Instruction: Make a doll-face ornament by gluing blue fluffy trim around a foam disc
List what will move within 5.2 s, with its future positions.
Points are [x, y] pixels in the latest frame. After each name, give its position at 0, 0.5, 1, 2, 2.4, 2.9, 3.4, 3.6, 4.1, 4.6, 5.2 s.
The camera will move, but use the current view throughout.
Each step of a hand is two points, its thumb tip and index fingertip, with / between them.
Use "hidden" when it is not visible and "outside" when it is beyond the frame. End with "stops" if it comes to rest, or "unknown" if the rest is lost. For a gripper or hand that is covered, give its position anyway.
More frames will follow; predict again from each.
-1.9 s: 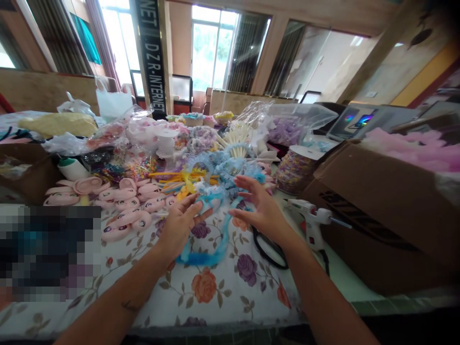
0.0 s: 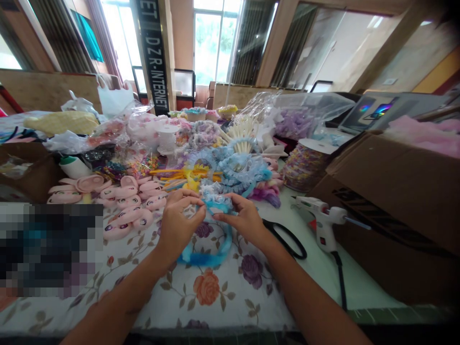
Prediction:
doll-face ornament: [216, 200] [211, 209] [213, 207] [215, 199] [217, 198] [217, 198] [216, 199] [216, 198] [219, 196] [217, 199] [215, 200]
left hand: [201, 204]/[204, 206] [194, 195]/[192, 187] [203, 200]/[203, 200] [203, 206]/[201, 187] [204, 207]/[209, 200] [204, 210]/[209, 197] [208, 213]/[211, 200] [203, 210]/[208, 196] [207, 212]/[214, 196] [205, 207]/[211, 195] [205, 211]/[212, 196]
right hand: [212, 216]/[217, 204] [213, 214]/[214, 204] [212, 211]/[217, 204] [217, 205]/[220, 196] [216, 209]/[220, 197] [215, 208]/[219, 196] [213, 211]/[219, 199] [213, 209]/[219, 197] [215, 206]/[223, 196] [215, 208]/[219, 198] [213, 209]/[215, 202]

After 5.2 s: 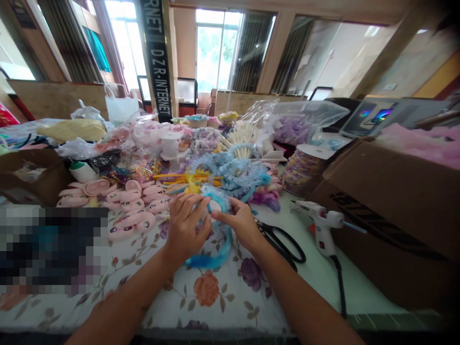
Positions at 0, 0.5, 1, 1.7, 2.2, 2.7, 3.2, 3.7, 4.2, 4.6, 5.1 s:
left hand: [206, 214]/[212, 199] [204, 212]/[208, 202] [203, 208]/[199, 187] [210, 214]/[210, 200] [210, 213]/[212, 197] [209, 212]/[212, 195] [207, 212]/[205, 190] [212, 214]/[215, 198] [196, 194]/[198, 177] [212, 219]/[220, 197] [208, 222]/[212, 195]
right hand: [213, 212]/[216, 205] [213, 213]/[216, 205] [214, 209]/[217, 201] [215, 212]/[218, 204] [216, 210]/[219, 202] [217, 209]/[219, 201] [217, 207]/[218, 200] [218, 210]/[219, 202] [221, 204]/[220, 198] [217, 210]/[217, 201] [216, 208]/[217, 201]

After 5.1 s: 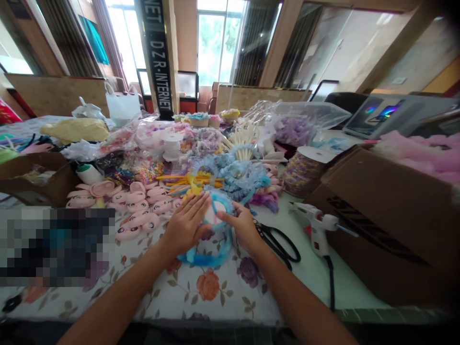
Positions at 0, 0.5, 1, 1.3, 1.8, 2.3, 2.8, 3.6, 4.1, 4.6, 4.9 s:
doll-face ornament: [217, 209] [217, 208] [210, 213] [209, 213] [215, 213] [186, 188] [200, 204] [201, 212] [208, 208] [195, 202] [198, 205]
left hand: [210, 225]/[213, 200] [202, 217]/[207, 202] [200, 207]/[201, 209] [188, 201]/[189, 205] [199, 217]/[214, 209] [184, 198]/[183, 197] [202, 211]/[199, 201] [186, 201]/[185, 199] [161, 191]/[164, 191] [197, 210]/[193, 197] [198, 212]/[192, 198]
right hand: [217, 212]/[218, 204] [216, 211]/[220, 204] [209, 217]/[220, 215] [210, 216]/[217, 212] [216, 212]/[216, 208] [230, 198]/[220, 203] unknown

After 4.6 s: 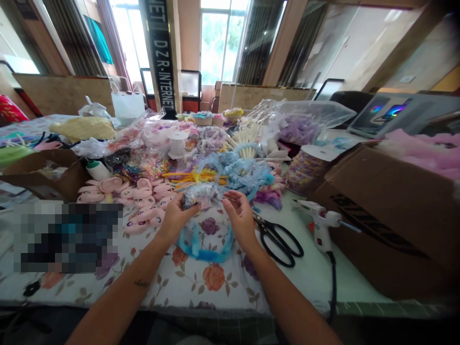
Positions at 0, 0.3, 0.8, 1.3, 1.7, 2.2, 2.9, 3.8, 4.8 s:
doll-face ornament: [201, 197] [204, 200] [195, 194] [199, 196] [194, 194] [155, 178] [179, 189] [204, 209] [217, 208]
blue fluffy trim strip: [208, 256] [208, 256] [208, 256] [208, 256] [208, 256] [195, 248] [250, 182] [237, 180] [237, 180]
left hand: [203, 205]/[199, 192] [204, 207]/[197, 194] [192, 198]/[189, 194] [198, 201]/[193, 188] [191, 196]/[191, 192] [147, 180]/[149, 181] [172, 190]/[171, 185] [202, 207]/[201, 197] [176, 252]/[187, 245]
right hand: [222, 201]/[226, 194] [207, 207]/[214, 205] [230, 199]/[232, 203] [217, 201]/[216, 194] [210, 209]/[211, 221] [195, 262]/[196, 236] [257, 163]/[253, 165] [240, 201]/[233, 200] [221, 209]/[220, 207]

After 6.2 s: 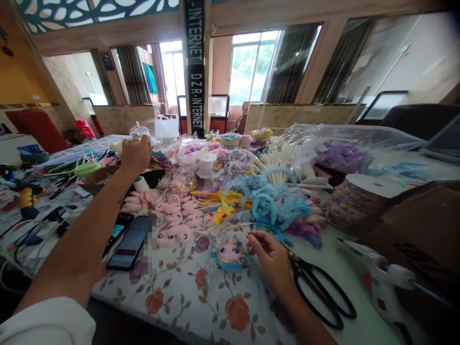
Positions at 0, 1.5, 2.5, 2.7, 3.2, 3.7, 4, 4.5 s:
clear plastic bag of colorful bows: [152, 160] [250, 240] [264, 226] [223, 197] [146, 172] [154, 181] stops
small shiny blue bow: hidden hidden hidden [254, 239] [247, 240] [249, 240] [254, 238] [243, 240]
left hand: [153, 146]/[150, 144] [248, 227]/[237, 226] [253, 233]/[247, 236] [205, 187]/[203, 189] [146, 169]/[146, 171] [157, 183]/[154, 187] [176, 177]/[171, 174] [243, 238]/[236, 243]
right hand: [249, 235]/[249, 236] [248, 246]/[247, 233] [255, 243]/[253, 224] [256, 241]/[249, 224] [252, 237]/[246, 229] [255, 238]/[249, 230] [259, 233]/[256, 230] [246, 242]/[245, 244]

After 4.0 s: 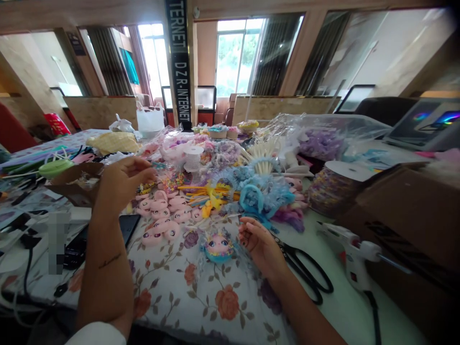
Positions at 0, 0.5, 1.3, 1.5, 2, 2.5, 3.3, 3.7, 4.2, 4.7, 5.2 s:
small shiny blue bow: [241, 228] [231, 231] [228, 236] [227, 232] [227, 236] [226, 234] [205, 216] [228, 235] [226, 235] [196, 218] [212, 222]
left hand: [157, 171]/[152, 168] [231, 230]/[224, 235] [228, 240]/[221, 245] [223, 231]/[219, 239] [228, 237]/[222, 246] [224, 232]/[219, 239] [206, 214]/[201, 219] [224, 233]/[218, 240] [225, 234]/[219, 241] [201, 211]/[196, 216] [214, 220]/[211, 227]
right hand: [246, 223]/[244, 220] [234, 234]/[234, 235] [229, 239]/[231, 244] [233, 232]/[229, 238] [229, 236]/[229, 245] [222, 242]/[221, 244] [258, 311]/[255, 334] [227, 240]/[225, 233] [228, 237]/[229, 249] [235, 276]/[232, 281] [227, 243]/[224, 236]

